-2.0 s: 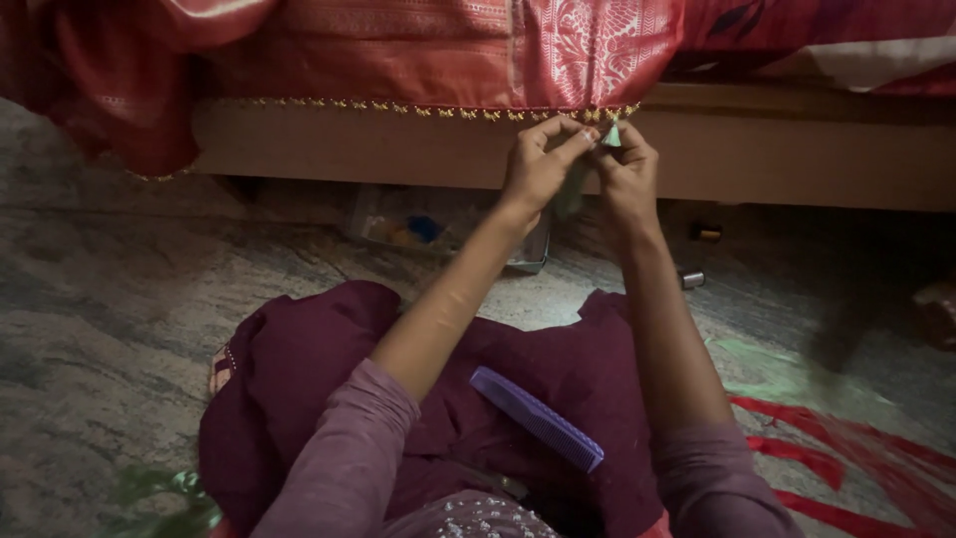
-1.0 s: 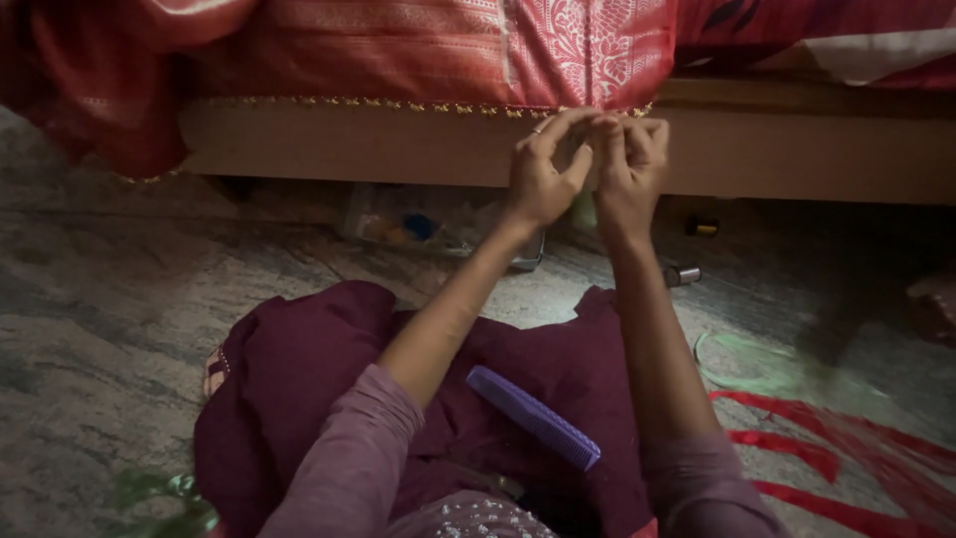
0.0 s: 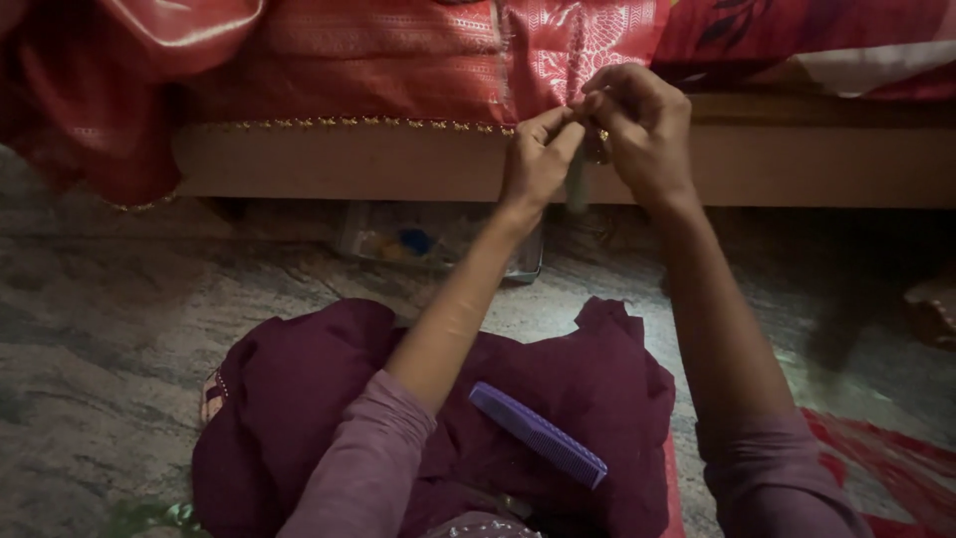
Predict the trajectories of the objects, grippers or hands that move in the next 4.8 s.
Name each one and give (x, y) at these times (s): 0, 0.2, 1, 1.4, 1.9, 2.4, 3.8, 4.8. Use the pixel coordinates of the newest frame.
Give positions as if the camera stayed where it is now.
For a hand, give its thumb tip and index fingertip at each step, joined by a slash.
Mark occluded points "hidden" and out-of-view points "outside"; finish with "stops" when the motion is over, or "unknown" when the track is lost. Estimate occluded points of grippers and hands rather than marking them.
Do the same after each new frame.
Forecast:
light green thread bundle: (577, 176) (573, 197) (573, 188) (572, 166) (596, 100) (598, 89) (569, 177) (565, 180)
left hand: (579, 122)/(597, 114) (578, 124)/(597, 122) (575, 115)/(594, 120) (579, 119)/(598, 128) (581, 129)/(599, 137) (579, 138)/(589, 117) (568, 160)/(554, 160) (561, 176)/(551, 175)
right hand: (592, 96)/(588, 93) (598, 89)/(591, 86) (600, 80)/(584, 81) (628, 32)/(616, 29) outside outside (572, 238)/(561, 242) (584, 170)/(589, 163)

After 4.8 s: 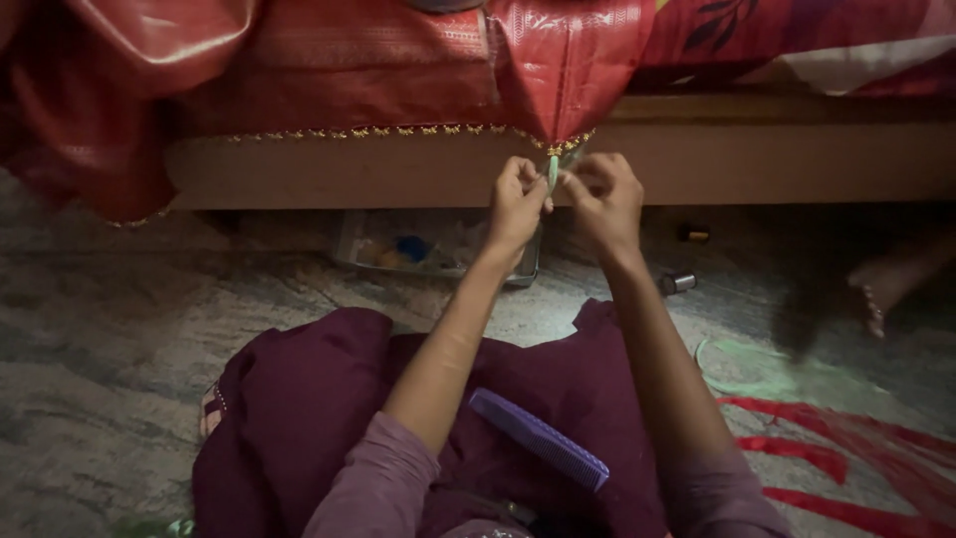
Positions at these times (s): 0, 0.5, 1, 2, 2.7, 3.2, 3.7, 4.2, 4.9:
light green thread bundle: (551, 182) (550, 194) (556, 185) (562, 174) (564, 171) (560, 184) (581, 204) (570, 198) (555, 179)
left hand: (548, 178)/(537, 177) (543, 182)/(536, 168) (553, 148)/(556, 147) (551, 146)/(554, 146) (551, 157)/(546, 155) (547, 153)/(575, 155) (552, 159)/(568, 164) (562, 154)/(577, 151) (553, 166)/(562, 175)
right hand: (569, 172)/(574, 165) (562, 161)/(549, 167) (560, 166)/(547, 172) (560, 172)/(546, 171) (563, 171)/(551, 169) (566, 181)/(542, 186) (591, 211)/(561, 221) (567, 228)/(557, 243) (560, 148)/(547, 153)

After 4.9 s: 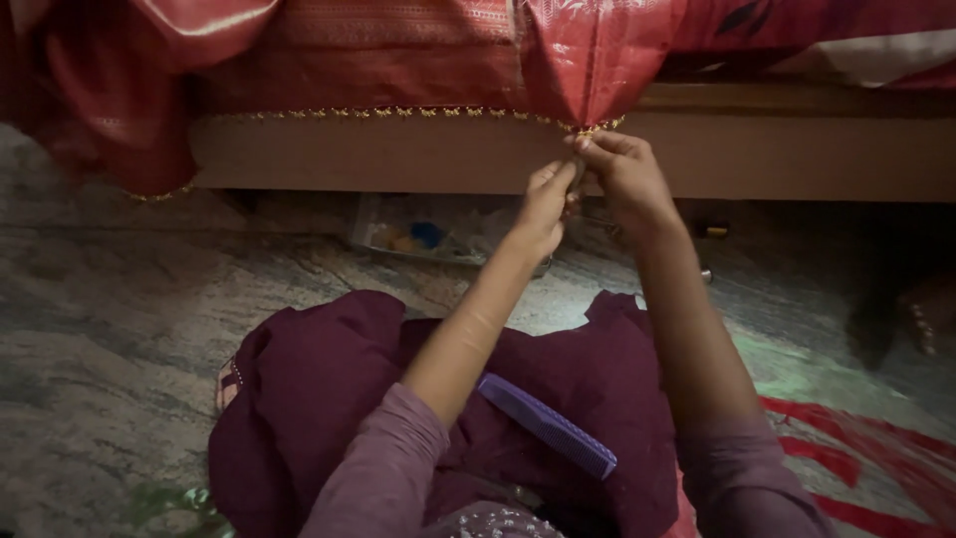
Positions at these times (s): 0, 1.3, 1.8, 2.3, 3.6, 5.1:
purple plastic comb: (548, 424) (534, 405) (695, 158) (682, 187) (675, 221) (683, 441)
light green thread bundle: (577, 173) (580, 170) (576, 170) (578, 172) (573, 173) outside
left hand: (575, 160)/(584, 169) (588, 125)/(601, 129) (582, 135)/(595, 139) (582, 141)/(596, 147) (580, 132)/(597, 146) (412, 161)/(416, 148)
right hand: (584, 141)/(570, 146) (520, 374)/(521, 381) (635, 172)/(622, 157) (625, 210)/(620, 177) (632, 196)/(616, 200) outside

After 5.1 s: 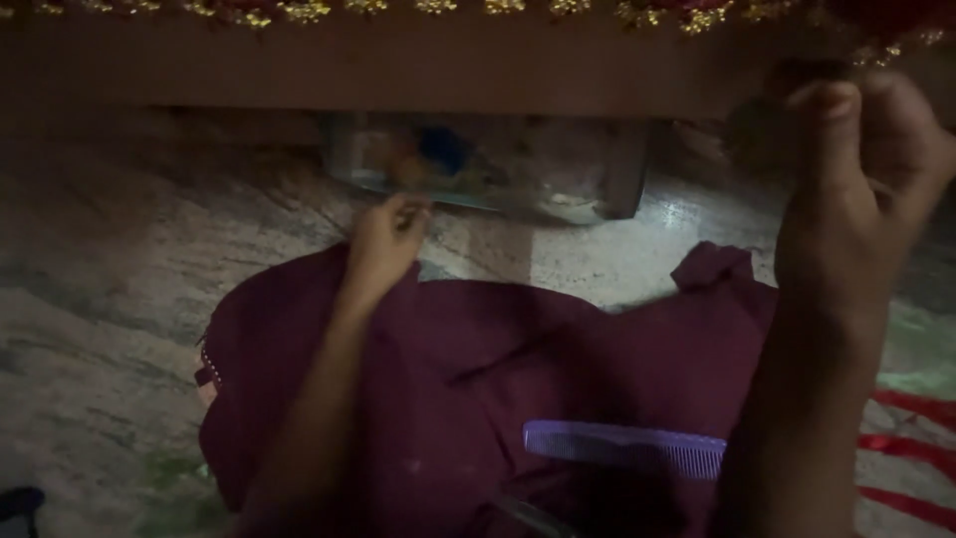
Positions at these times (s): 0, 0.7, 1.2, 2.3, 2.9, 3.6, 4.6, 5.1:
purple plastic comb: (650, 450) (650, 450) (650, 450) (636, 408) (751, 245) (727, 278) (635, 434) (602, 465)
light green thread bundle: (765, 138) (686, 172) (630, 215) (608, 220) (608, 215) stops
red silk saree with gold bead trim: hidden outside (465, 75) (450, 93) (448, 95) (449, 94) (447, 95) (446, 102)
left hand: (425, 215)/(429, 204) (544, 225)/(545, 213) (624, 176)/(631, 184) (619, 183)/(631, 188) (613, 184)/(626, 188) (620, 188)/(629, 187) (611, 186)/(622, 196) (606, 213)/(618, 211)
right hand: (834, 83)/(803, 97) (712, 145)/(690, 157) (640, 195)/(622, 195) (609, 392)/(604, 386) (691, 228)/(675, 220) (689, 248)/(672, 234) (630, 388)/(617, 388) (628, 205)/(612, 201)

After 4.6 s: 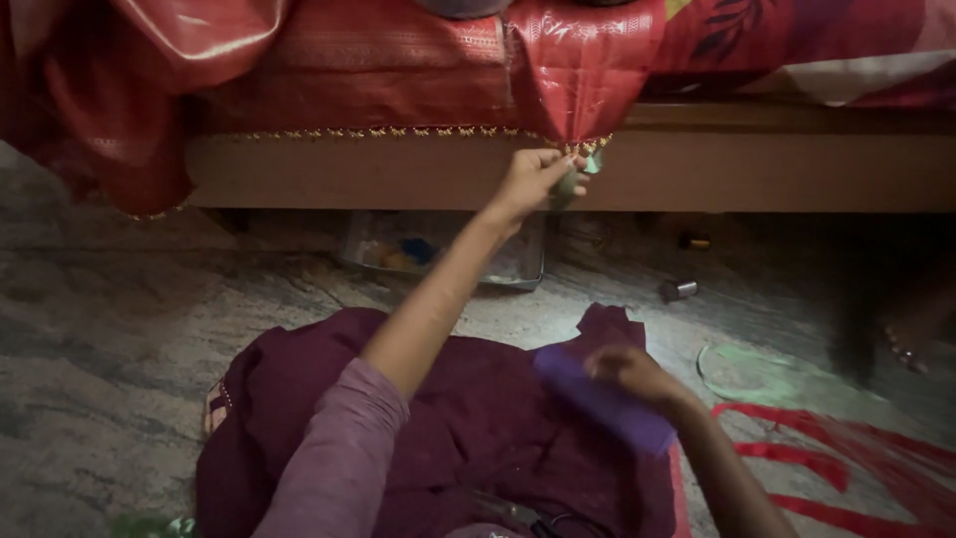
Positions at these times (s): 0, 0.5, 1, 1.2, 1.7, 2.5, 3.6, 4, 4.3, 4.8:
purple plastic comb: (602, 400) (571, 432) (571, 432) (571, 432) (575, 416) (678, 225) (578, 467) stops
left hand: (572, 157)/(585, 166) (568, 185)/(581, 182) (569, 156)/(580, 160) (578, 159)/(588, 164) (576, 152)/(591, 157) (577, 159)/(584, 161) (572, 186)/(583, 186) (567, 190)/(573, 187) (554, 174)/(558, 178) (571, 173)/(583, 179)
right hand: (603, 358)/(591, 358) (587, 176)/(572, 173) (573, 181)/(559, 184) (575, 188)/(565, 185) (559, 401)/(561, 376) (644, 190)/(626, 196) (604, 351)/(584, 332) (574, 166)/(560, 174) (573, 184)/(558, 189) (570, 187)/(554, 192)

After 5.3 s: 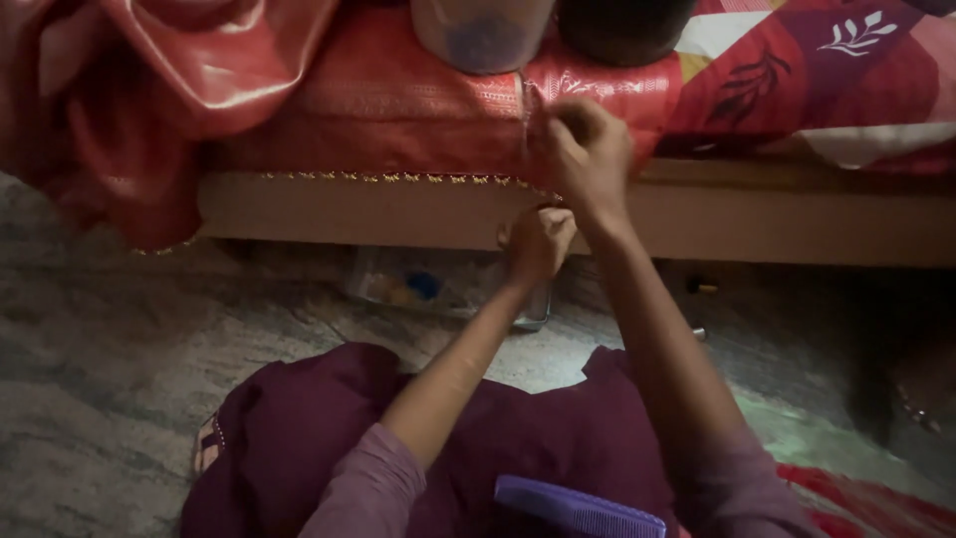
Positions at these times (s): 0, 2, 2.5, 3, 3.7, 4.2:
light green thread bundle: (565, 239) (581, 215) (584, 215) (582, 211) (588, 215) (594, 219)
red silk saree with gold bead trim: (412, 117) (425, 112) (429, 120) (426, 120) (432, 118) (436, 118)
left hand: (574, 219)/(572, 221) (585, 208)/(588, 214) (588, 207)/(587, 213) (586, 204)/(587, 210) (590, 210)/(589, 214) (597, 211)/(597, 217)

